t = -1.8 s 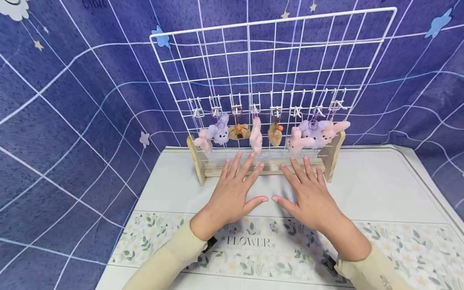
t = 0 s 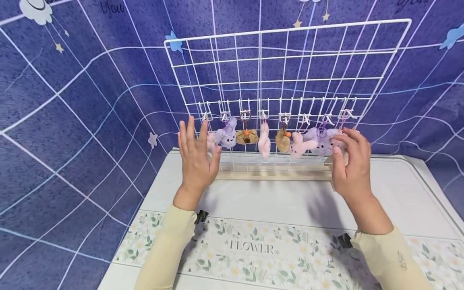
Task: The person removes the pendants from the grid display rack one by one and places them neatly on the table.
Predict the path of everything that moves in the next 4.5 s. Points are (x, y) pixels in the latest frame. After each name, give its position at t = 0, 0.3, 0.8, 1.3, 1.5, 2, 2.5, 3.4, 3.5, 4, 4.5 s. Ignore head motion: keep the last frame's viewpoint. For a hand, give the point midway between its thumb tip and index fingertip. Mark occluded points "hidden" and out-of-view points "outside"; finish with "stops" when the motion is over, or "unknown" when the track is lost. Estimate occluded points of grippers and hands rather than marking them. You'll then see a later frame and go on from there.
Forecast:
pink plush bunny pendant: (339, 140) (337, 143) (332, 149) (341, 156) (341, 159) (328, 180) (320, 204) (313, 212) stops
left hand: (208, 135) (190, 127) (189, 126) (194, 129) (195, 131) (194, 133) stops
right hand: (330, 142) (339, 133) (336, 133) (345, 133) (345, 135) (323, 156) (307, 183) (306, 189) (306, 180) (312, 154) (322, 147)

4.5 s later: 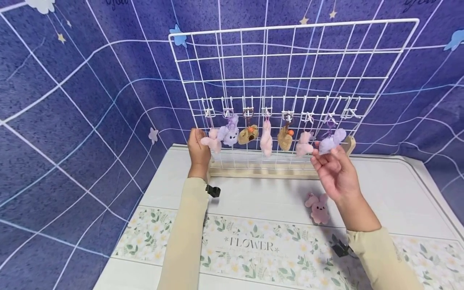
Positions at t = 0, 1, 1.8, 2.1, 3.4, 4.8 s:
purple plush bunny pendant: (331, 142) (330, 138) (309, 159) (306, 163) (296, 195) (296, 204)
right hand: (325, 146) (331, 142) (306, 159) (302, 163) (292, 192) (298, 206)

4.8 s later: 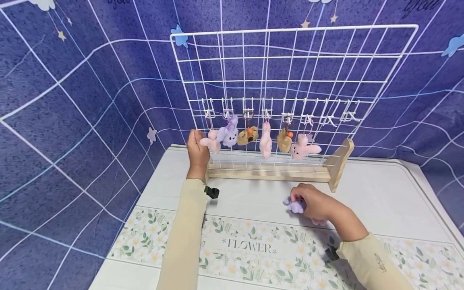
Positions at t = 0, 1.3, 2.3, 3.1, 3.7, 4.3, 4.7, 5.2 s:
pink plush bunny pendant: (303, 147) (308, 153) (300, 161) (288, 180) (283, 190) (280, 198) stops
right hand: (296, 208) (292, 157) (291, 171) (285, 188) (282, 200) (281, 208) stops

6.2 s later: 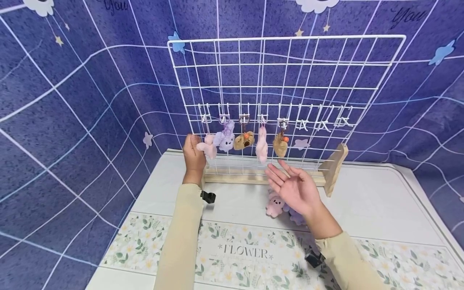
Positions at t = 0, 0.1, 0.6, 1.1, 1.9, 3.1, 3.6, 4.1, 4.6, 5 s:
brown plush capybara pendant: (281, 145) (281, 145) (281, 145) (279, 145) (293, 147) (286, 163) (277, 166) (271, 171) (268, 177) (264, 186)
right hand: (278, 163) (279, 160) (283, 152) (286, 150) (293, 145) (283, 157) (273, 165) (268, 172) (266, 180) (261, 187)

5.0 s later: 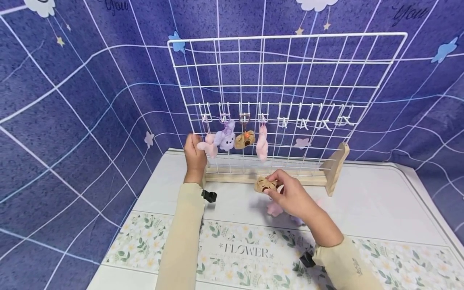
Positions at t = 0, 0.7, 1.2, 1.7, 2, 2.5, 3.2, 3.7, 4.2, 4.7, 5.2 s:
brown plush capybara pendant: (265, 185) (259, 202) (257, 206) (259, 205) (259, 205) stops
pink plush bunny pendant: (262, 143) (262, 143) (262, 143) (262, 143) (262, 143) (262, 143) (262, 143) (261, 147) (261, 153) (261, 157) (262, 159)
right hand: (262, 187) (253, 198) (254, 205) (256, 207) (259, 205) (264, 205) (258, 174) (262, 158) (262, 160) (261, 161) (264, 165)

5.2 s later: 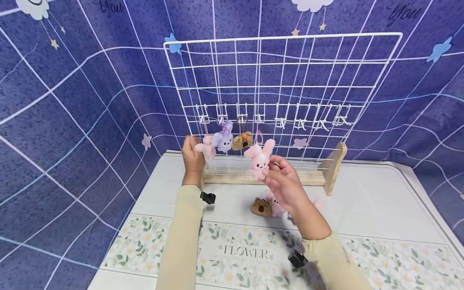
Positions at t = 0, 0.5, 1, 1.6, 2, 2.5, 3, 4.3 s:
pink plush bunny pendant: (260, 160) (264, 168) (260, 175) (253, 183) (247, 192) (243, 200) (244, 205) (246, 210)
right hand: (262, 165) (258, 168) (255, 172) (250, 175) (245, 182) (242, 188) (242, 191) (235, 175)

